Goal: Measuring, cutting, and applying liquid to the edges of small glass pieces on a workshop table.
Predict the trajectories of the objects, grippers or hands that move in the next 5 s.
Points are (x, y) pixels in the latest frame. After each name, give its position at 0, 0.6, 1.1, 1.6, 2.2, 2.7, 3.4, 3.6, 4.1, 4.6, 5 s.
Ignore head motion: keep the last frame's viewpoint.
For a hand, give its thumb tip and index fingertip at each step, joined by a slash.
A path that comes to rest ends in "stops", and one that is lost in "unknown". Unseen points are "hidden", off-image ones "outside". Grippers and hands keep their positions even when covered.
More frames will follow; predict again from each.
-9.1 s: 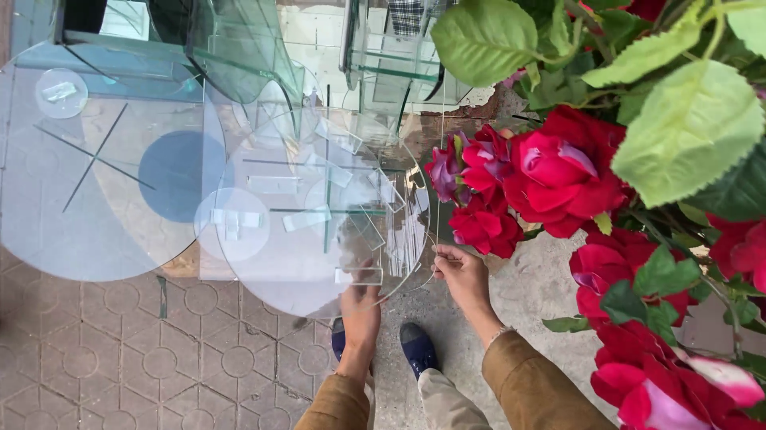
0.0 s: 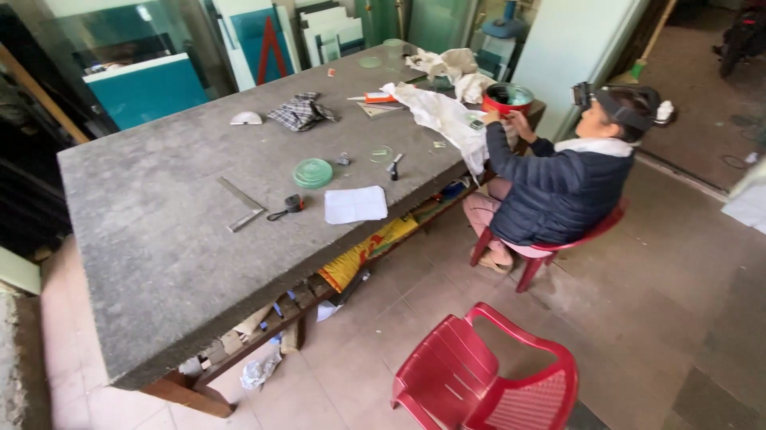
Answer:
stack of white paper with cross lines: (356, 204) (356, 204) (356, 204) (356, 204) (356, 204) (369, 222) (321, 131) stops
clear glass disc marked 115: hidden hidden hidden (316, 176) (313, 169) (288, 141) (313, 153) (305, 139) (303, 137) (283, 132) (272, 127)
clear glass disc: hidden hidden hidden hidden hidden (289, 150) (315, 158) (312, 160) (345, 156) (356, 175) (325, 174)
small rectangular glass piece: hidden hidden (431, 197) (420, 168) stops
small rectangular glass piece: hidden hidden (428, 196) (418, 167) stops

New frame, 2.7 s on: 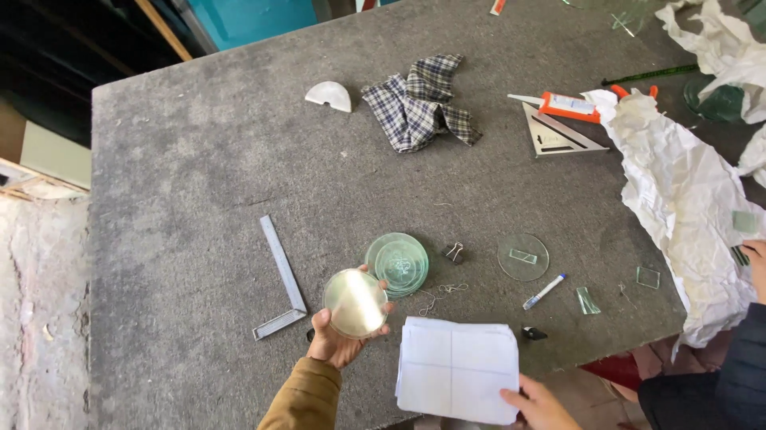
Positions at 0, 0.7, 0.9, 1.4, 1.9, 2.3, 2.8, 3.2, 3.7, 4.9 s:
stack of white paper with cross lines: (457, 370) (442, 162) stops
clear glass disc marked 115: (356, 302) (391, 366) (379, 366) (377, 356) (332, 367) (304, 387) (258, 417) (269, 424) outside (474, 353)
clear glass disc: (356, 302) (393, 364) (389, 359) (458, 337) (464, 343) (417, 281) (409, 266) (403, 262) stops
left hand: (330, 311)/(366, 268) (362, 382)/(401, 326) (344, 379)/(391, 325) (325, 353)/(381, 318) (281, 377)/(333, 358) outside/(284, 395) outside outside outside/(368, 407) (466, 405)/(438, 343)
right hand: (502, 389)/(496, 377) (406, 354)/(397, 339) (431, 359)/(421, 350) (477, 356)/(471, 349) (481, 363)/(476, 356) (431, 285)/(428, 283) (424, 272)/(425, 267) (423, 292)/(424, 280) (436, 397)/(425, 397) (519, 371)/(513, 356)

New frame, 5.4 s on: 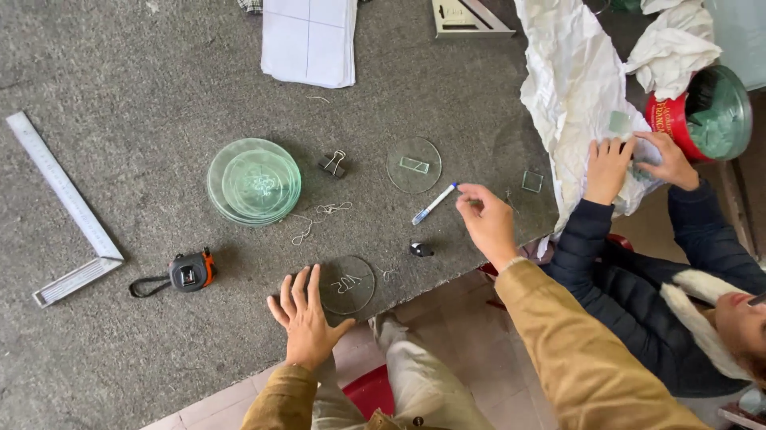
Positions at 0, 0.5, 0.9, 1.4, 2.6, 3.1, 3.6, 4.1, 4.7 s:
small rectangular glass piece: (479, 212) (479, 212) (479, 212) (504, 258) (360, 298) stops
small black glue bottle: (420, 248) (420, 248) (420, 248) (420, 248) (420, 248) (415, 232) (415, 297) (407, 304) (426, 348)
small black bottle cap: hidden hidden hidden (427, 246) (427, 246) (411, 214) (419, 324) (384, 354) outside
left hand: (355, 324)/(318, 269) (356, 324)/(327, 274) (356, 323)/(327, 274) (358, 327)/(330, 273) (360, 311)/(351, 274) (355, 309)/(340, 272) (398, 298)/(402, 290) (371, 319)/(369, 314) (381, 402)/(359, 362)
right hand: (460, 202)/(457, 191) (428, 171)/(429, 153) (498, 197)/(493, 186) (494, 265)/(499, 253) (408, 270)/(433, 254) (405, 244)/(425, 233) (415, 318)/(417, 291) (411, 334)/(420, 299) (433, 379)/(453, 352)

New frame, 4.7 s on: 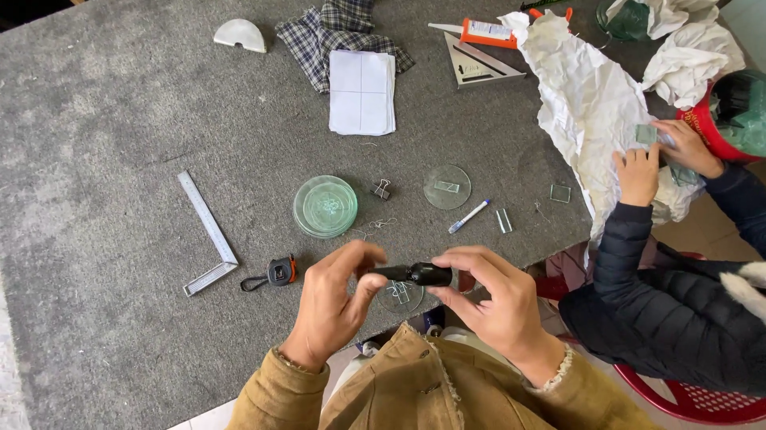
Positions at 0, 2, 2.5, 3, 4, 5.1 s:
small rectangular glass piece: (400, 293) (400, 293) hidden hidden (408, 277) (346, 348)
small black glue bottle: (429, 275) hidden hidden hidden (524, 278) (500, 307)
small black bottle cap: (388, 274) (325, 282) stops

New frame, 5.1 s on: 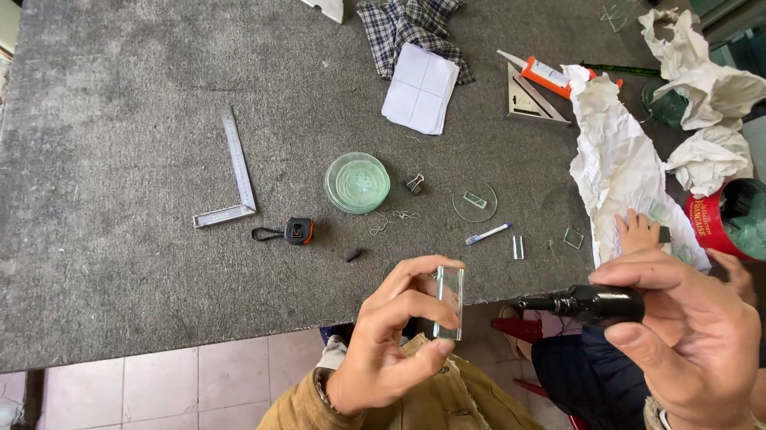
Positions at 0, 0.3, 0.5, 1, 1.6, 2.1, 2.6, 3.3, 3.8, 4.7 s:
small rectangular glass piece: (449, 302) (447, 320) (457, 325) (462, 329) (446, 309) (459, 315) (470, 325) (468, 320) stops
small black glue bottle: (595, 305) (603, 321) (604, 329) (590, 338) (570, 335) (545, 320) (544, 332) (531, 335) stops
left hand: (452, 338)/(452, 329) (450, 351)/(455, 317) (463, 363)/(460, 340) (467, 368)/(470, 368) (449, 307)/(447, 282) (482, 347)/(468, 276) (489, 358)/(480, 286) (479, 351)/(474, 283) (476, 349)/(471, 284) (473, 345)/(469, 283)
right hand: (612, 326)/(606, 279) (623, 340)/(612, 292) (629, 349)/(613, 301) (617, 358)/(596, 310) (597, 352)/(574, 314) (558, 336)/(558, 308) (554, 349)/(554, 315) (544, 349)/(537, 316) stops

